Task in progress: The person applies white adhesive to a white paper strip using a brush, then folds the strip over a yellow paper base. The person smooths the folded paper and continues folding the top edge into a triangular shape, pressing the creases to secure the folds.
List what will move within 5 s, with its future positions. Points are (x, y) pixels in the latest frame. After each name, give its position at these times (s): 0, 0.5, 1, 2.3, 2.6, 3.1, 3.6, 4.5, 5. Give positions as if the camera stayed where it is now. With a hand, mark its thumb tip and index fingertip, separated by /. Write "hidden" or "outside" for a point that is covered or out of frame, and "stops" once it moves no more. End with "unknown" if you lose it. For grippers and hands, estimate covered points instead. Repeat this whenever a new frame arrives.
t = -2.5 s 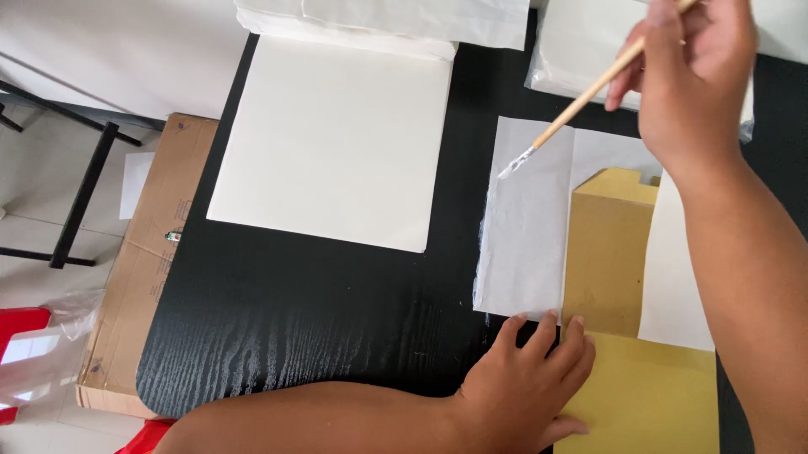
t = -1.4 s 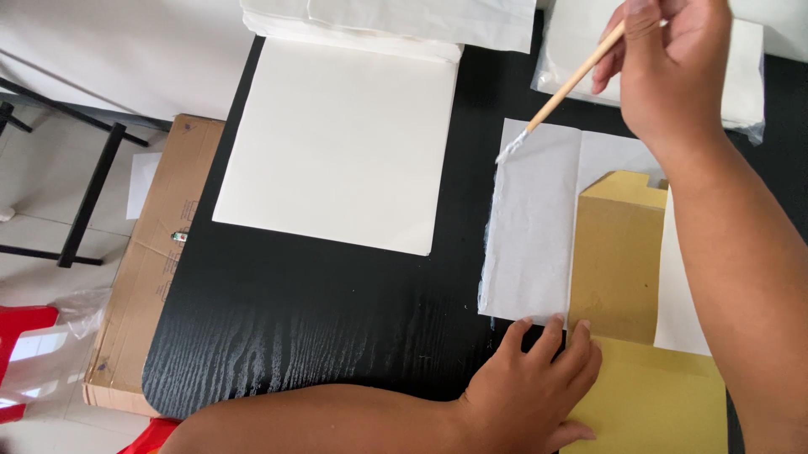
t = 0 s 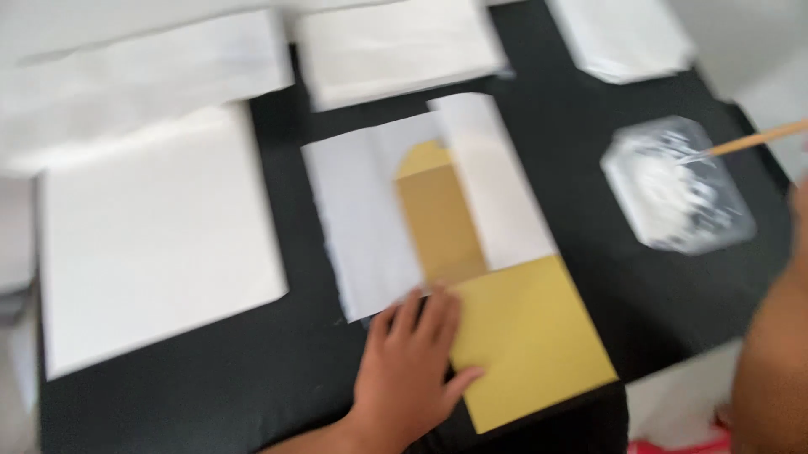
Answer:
wooden glue brush: (776, 132) outside outside (364, 62) (360, 62) (361, 63) (360, 62) (351, 49) (351, 51)
right hand: outside/(795, 117) outside outside (369, 14)/(378, 24) (363, 19)/(372, 28) (364, 11)/(373, 18) outside/(373, 9) outside outside

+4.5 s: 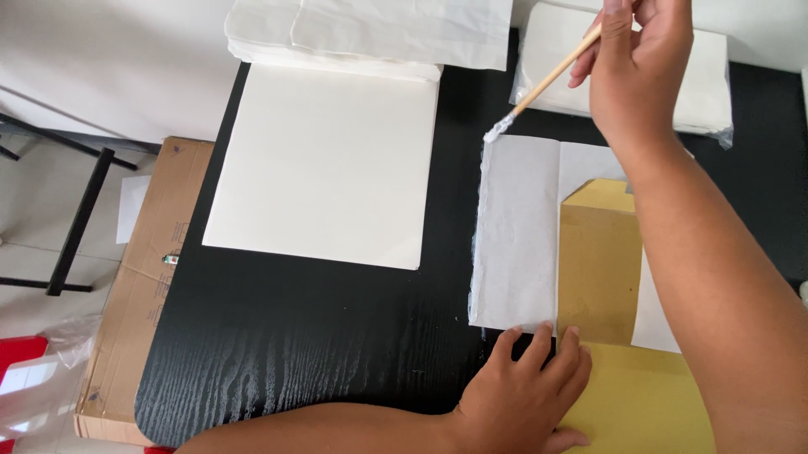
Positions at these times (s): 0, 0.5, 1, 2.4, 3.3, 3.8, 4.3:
wooden glue brush: (578, 52) (579, 54) (604, 92) (597, 58) (619, 93) (640, 227) (655, 271)
right hand: outside outside (616, 59)/(625, 54) (624, 23)/(631, 30) (641, 61)/(652, 61) (595, 246)/(605, 241) (627, 291)/(640, 277)

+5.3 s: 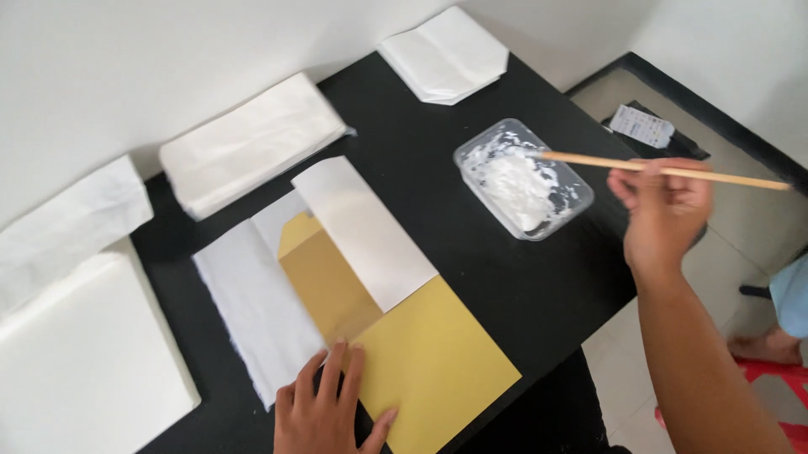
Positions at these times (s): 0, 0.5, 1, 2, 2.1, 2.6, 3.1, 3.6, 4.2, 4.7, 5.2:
wooden glue brush: (650, 168) (604, 202) (554, 181) stops
left hand: (396, 405)/(355, 350) (398, 405)/(358, 346) (399, 410)/(357, 347) (391, 412)/(330, 359) (390, 415)/(326, 377) (381, 383)/(321, 366) (389, 388)/(340, 357) (397, 381)/(331, 368) (389, 380)/(335, 344) (376, 352)/(320, 329) (345, 359)/(309, 380)
right hand: (648, 164)/(660, 166) (651, 213)/(662, 185) (571, 270)/(565, 257) (340, 275)/(326, 235) (340, 275)/(326, 235) (340, 276)/(331, 237) (343, 275)/(330, 237) (343, 275)/(332, 237) (344, 274)/(331, 237) (345, 266)/(336, 238) (352, 262)/(334, 237)

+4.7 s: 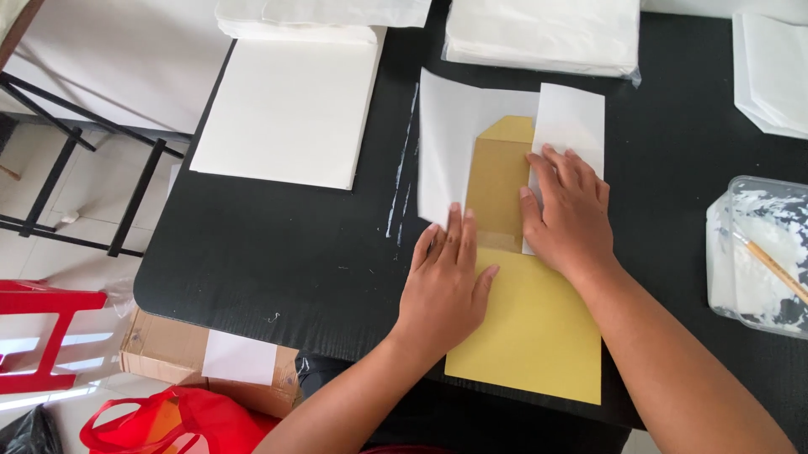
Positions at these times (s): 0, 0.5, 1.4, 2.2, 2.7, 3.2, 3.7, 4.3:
white paper sheet being folded: (465, 161) (462, 160) (530, 168) stops
left hand: (497, 267)/(472, 215) (468, 252)/(435, 242) (478, 237)/(499, 198) (493, 242)/(518, 218) (503, 249)/(525, 224) (514, 255)/(528, 224) (520, 258)/(530, 226) (521, 208)/(540, 180)
right hand: (523, 188)/(529, 163) (530, 190)/(528, 160) (536, 190)/(537, 157) (565, 192)/(559, 146) (570, 197)/(560, 145) (570, 198)/(558, 145) (566, 199)/(555, 145) (555, 192)/(568, 137)

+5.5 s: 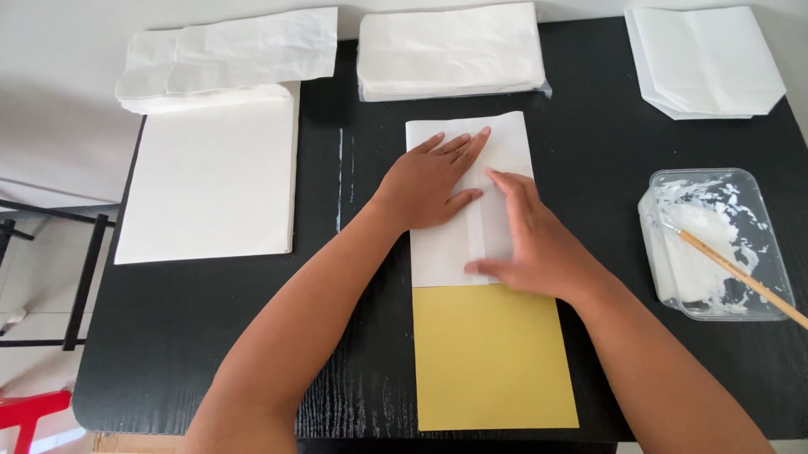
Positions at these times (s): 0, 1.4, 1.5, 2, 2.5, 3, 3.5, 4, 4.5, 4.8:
left hand: (484, 191)/(484, 137) (484, 223)/(484, 177) (483, 222)/(484, 175) (468, 178)/(477, 150) (486, 210)/(487, 166) (481, 308)/(491, 268) (481, 317)/(490, 264) (478, 317)/(485, 265) (471, 300)/(483, 253) (473, 275)/(483, 240)
right hand: (471, 253)/(489, 168) (544, 166)/(527, 193) (539, 183)/(532, 167) (481, 262)/(499, 242) (478, 264)/(503, 241) (501, 239)/(505, 235) (472, 229)/(464, 192) (454, 141)/(459, 132) (497, 265)/(496, 228) (487, 319)/(477, 273)

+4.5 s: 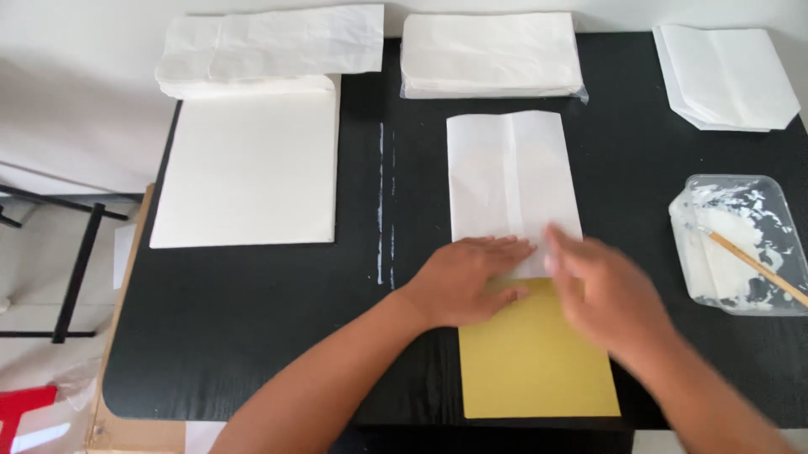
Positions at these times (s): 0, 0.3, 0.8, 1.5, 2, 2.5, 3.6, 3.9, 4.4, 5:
white paper sheet being folded: (515, 194) (518, 192) (517, 197) (518, 198) (522, 196) (525, 194) (515, 200) (508, 203) (504, 208) (498, 206)
yellow cardboard template: (530, 293) (530, 293) (530, 293) (530, 293) (530, 293) (530, 293) (510, 296) stops
left hand: (525, 291)/(532, 246) (523, 267)/(532, 234) (528, 166)/(519, 121) (526, 178)/(529, 141) (527, 256)/(532, 202) (541, 335)/(553, 278) (496, 244)/(490, 192) (491, 246)/(472, 193) (481, 228)/(464, 186) (460, 202)/(449, 168)
right hand: (550, 258)/(545, 223) (535, 311)/(524, 266) (536, 313)/(526, 266) (534, 314)/(526, 265) (533, 314)/(526, 263) (531, 317)/(549, 244) (515, 327)/(518, 267) (561, 257)/(555, 211) (541, 178)/(546, 154) (538, 184)/(536, 161)

